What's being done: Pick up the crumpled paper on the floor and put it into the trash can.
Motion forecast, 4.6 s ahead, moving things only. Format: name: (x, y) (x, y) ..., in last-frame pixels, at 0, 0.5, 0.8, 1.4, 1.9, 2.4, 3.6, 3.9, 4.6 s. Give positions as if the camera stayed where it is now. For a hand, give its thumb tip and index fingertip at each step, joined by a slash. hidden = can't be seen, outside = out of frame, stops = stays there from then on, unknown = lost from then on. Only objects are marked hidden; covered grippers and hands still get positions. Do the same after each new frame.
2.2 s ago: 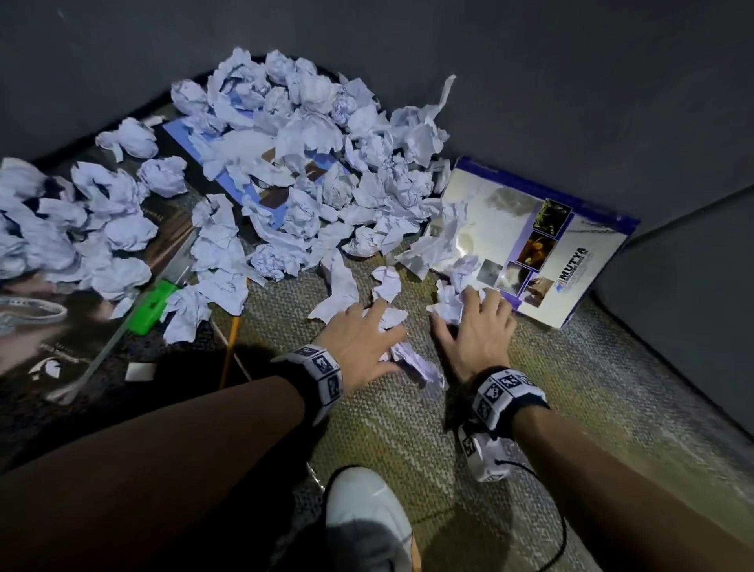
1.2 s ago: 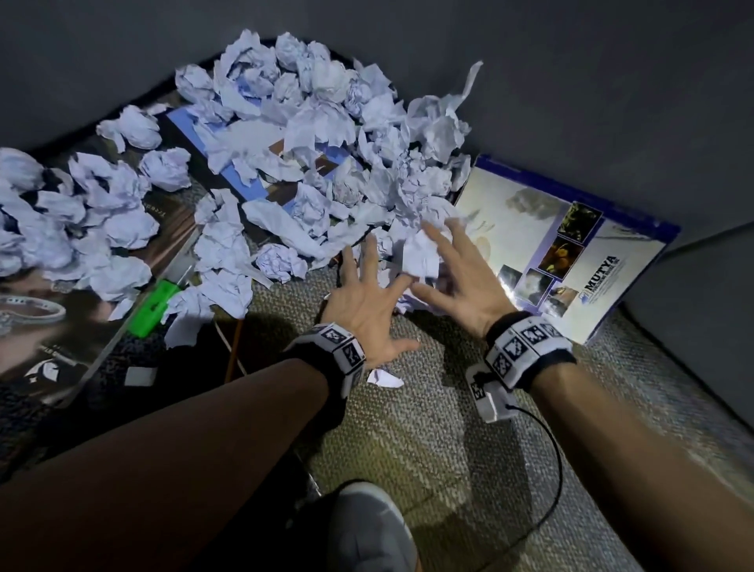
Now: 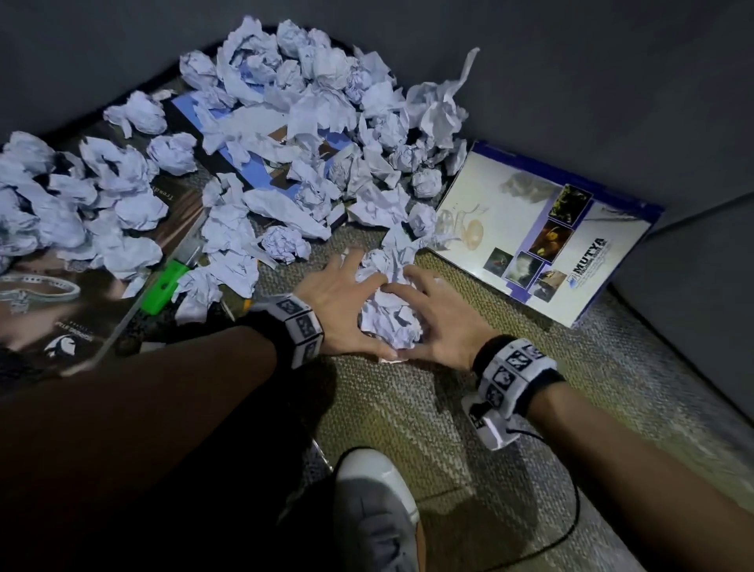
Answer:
handful of crumpled white paper: (389, 314) (401, 328) (390, 323) (354, 283) (328, 275) (22, 196) hidden hidden hidden
wad of crumpled white paper: (398, 254) (429, 294) (425, 306) (469, 247) (476, 263) (189, 196) hidden hidden hidden
left hand: (396, 354)/(385, 275) (398, 354)/(394, 310) (383, 338)/(382, 311) (349, 297)/(330, 279) (326, 287)/(304, 270) (56, 237)/outside unknown
right hand: (386, 351)/(387, 284) (419, 360)/(421, 326) (413, 315)/(425, 307) (457, 260)/(463, 257) (460, 269)/(464, 279) (153, 223)/(177, 242) unknown

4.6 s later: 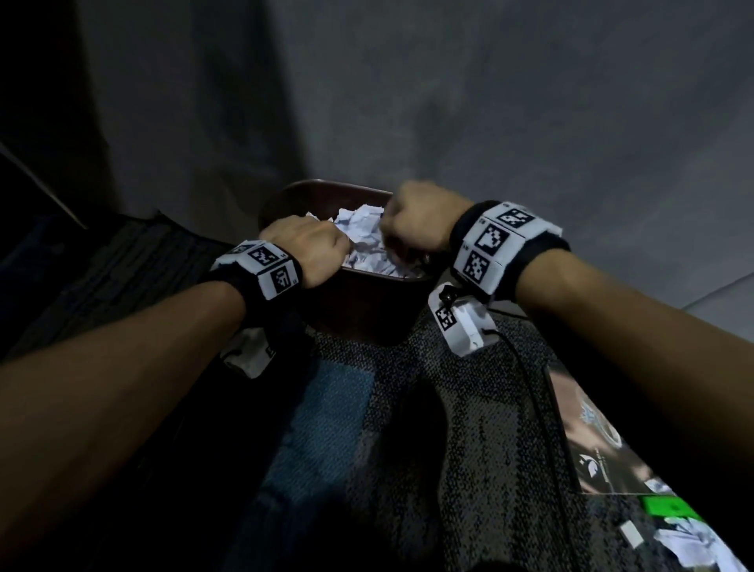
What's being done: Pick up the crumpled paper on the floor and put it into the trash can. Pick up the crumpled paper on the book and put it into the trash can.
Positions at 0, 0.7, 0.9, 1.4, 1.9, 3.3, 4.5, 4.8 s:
wad of crumpled white paper: (368, 236) (369, 228) (375, 228) (352, 240) (364, 254) hidden hidden hidden
left hand: (343, 235)/(342, 252) (340, 235)/(337, 251) (341, 236)/(335, 259) (340, 235)/(332, 257) (344, 242)/(336, 262) (694, 570)/outside outside/(750, 551) (753, 567)/(748, 546)
right hand: (384, 222)/(384, 242) (350, 243)/(363, 264) (342, 253)/(345, 263) (348, 241)/(350, 241) (365, 222)/(376, 248) outside outside outside

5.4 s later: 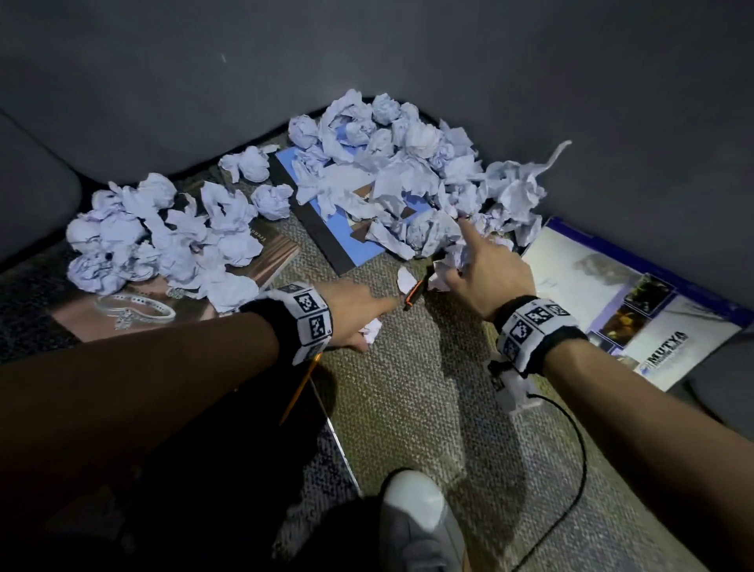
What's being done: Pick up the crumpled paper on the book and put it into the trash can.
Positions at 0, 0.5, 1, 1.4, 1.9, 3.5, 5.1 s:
handful of crumpled white paper: (370, 330) (396, 288) (418, 298) (407, 285) (400, 257) outside outside
bunch of crumpled white paper: (448, 271) (455, 275) (462, 270) (456, 261) (457, 252) outside outside
left hand: (367, 344)/(384, 309) (390, 295)/(396, 275) (409, 307)/(417, 288) (407, 292)/(416, 268) (401, 268)/(396, 250) outside outside
right hand: (443, 262)/(463, 221) (436, 296)/(467, 271) (457, 285)/(483, 234) (451, 280)/(472, 237) (460, 266)/(474, 257) outside outside

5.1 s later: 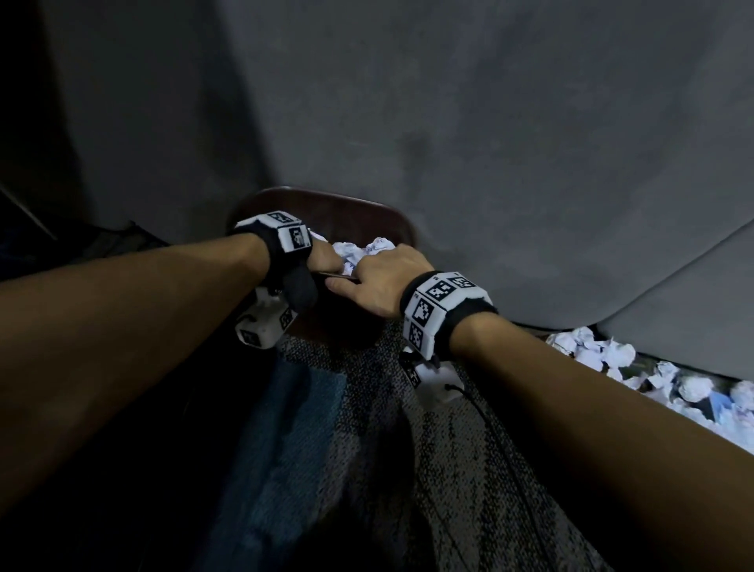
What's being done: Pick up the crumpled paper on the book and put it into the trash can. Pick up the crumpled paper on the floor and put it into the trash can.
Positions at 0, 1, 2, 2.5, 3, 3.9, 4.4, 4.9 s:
left hand: (329, 287)/(332, 261) (336, 249)/(319, 245) (651, 482)/(647, 492) (657, 516)/(655, 513) outside outside outside outside
right hand: (328, 279)/(339, 260) (327, 292)/(347, 266) outside outside outside outside outside outside

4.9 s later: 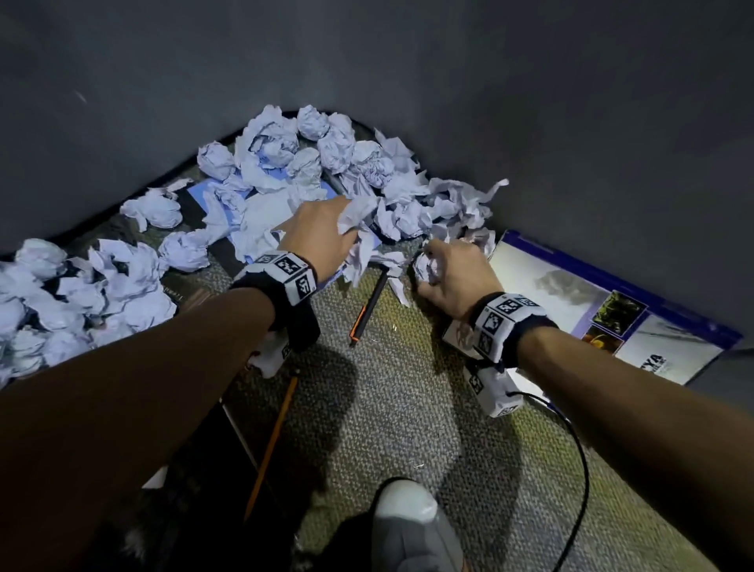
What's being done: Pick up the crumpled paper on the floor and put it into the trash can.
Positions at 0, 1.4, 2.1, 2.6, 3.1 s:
bunch of crumpled and torn white paper: (356, 219) (266, 220) (277, 241) (170, 199) hidden
clump of crumpled white paper: (429, 265) (401, 258) (394, 258) (377, 245) hidden
left hand: (353, 223)/(346, 194) (282, 249)/(253, 238) (284, 254)/(263, 222) (176, 176)/(151, 196) unknown
right hand: (416, 282)/(431, 254) (386, 286)/(402, 271) (386, 305)/(391, 259) (339, 276)/(373, 230) outside

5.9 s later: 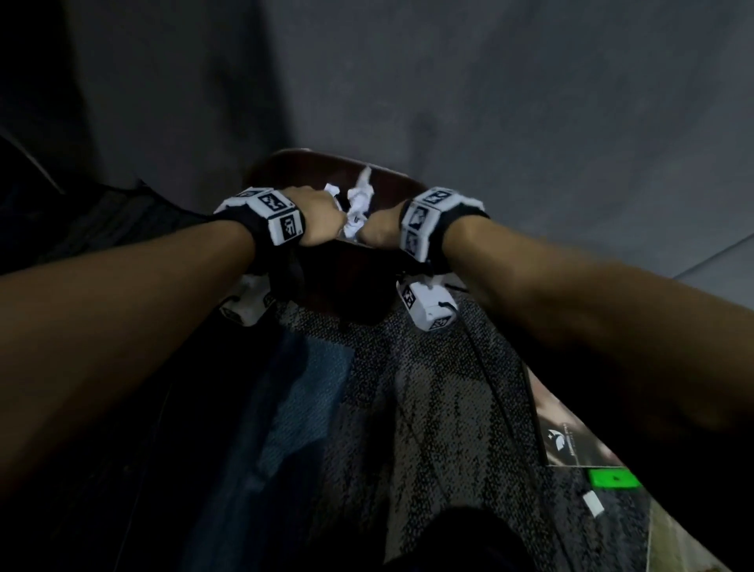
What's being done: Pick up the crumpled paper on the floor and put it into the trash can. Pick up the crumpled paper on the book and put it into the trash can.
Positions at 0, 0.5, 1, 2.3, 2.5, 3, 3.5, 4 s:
handful of crumpled white paper balls: (608, 339) (608, 339) (608, 339) (617, 343) (591, 339) (575, 331) (584, 330) (589, 335)
crumpled white paper wads: (695, 374) (695, 374) (695, 374) (695, 374) (677, 368) (658, 371) (663, 366) (661, 380)
crumpled white paper ball: hidden hidden hidden (632, 488) (588, 511) (565, 515) stops
crumpled white paper ball: hidden hidden hidden hidden hidden hidden (496, 438) (502, 461)
left hand: (333, 224)/(328, 221) (434, 198)/(427, 178) (634, 422)/(630, 379) (657, 368)/(648, 336) (642, 358)/(608, 323) (615, 355)/(586, 327) (611, 367)/(621, 326) (625, 353)/(608, 334)

